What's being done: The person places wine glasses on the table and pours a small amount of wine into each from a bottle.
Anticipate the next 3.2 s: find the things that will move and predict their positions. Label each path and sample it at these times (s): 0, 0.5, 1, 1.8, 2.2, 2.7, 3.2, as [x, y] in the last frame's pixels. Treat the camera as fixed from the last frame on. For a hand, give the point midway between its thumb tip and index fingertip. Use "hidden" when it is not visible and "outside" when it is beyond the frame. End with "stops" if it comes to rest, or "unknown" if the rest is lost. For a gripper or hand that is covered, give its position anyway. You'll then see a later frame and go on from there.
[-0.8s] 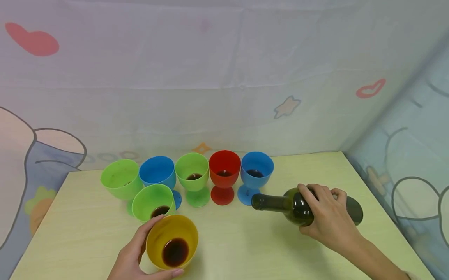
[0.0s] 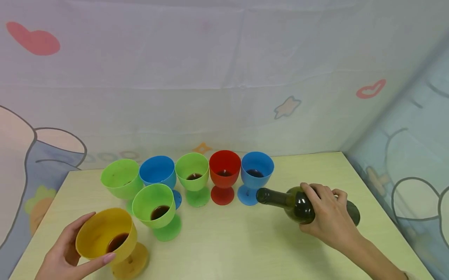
yellow plastic goblet: [111, 241] [111, 228] [116, 221] [115, 218] stops
dark green wine bottle: [309, 206] [304, 197] [308, 189] [306, 168] [305, 162] stops
left hand: [111, 225] [109, 212] [113, 206] stops
right hand: [295, 201] [295, 194] [298, 179] [300, 157] [301, 153] stops

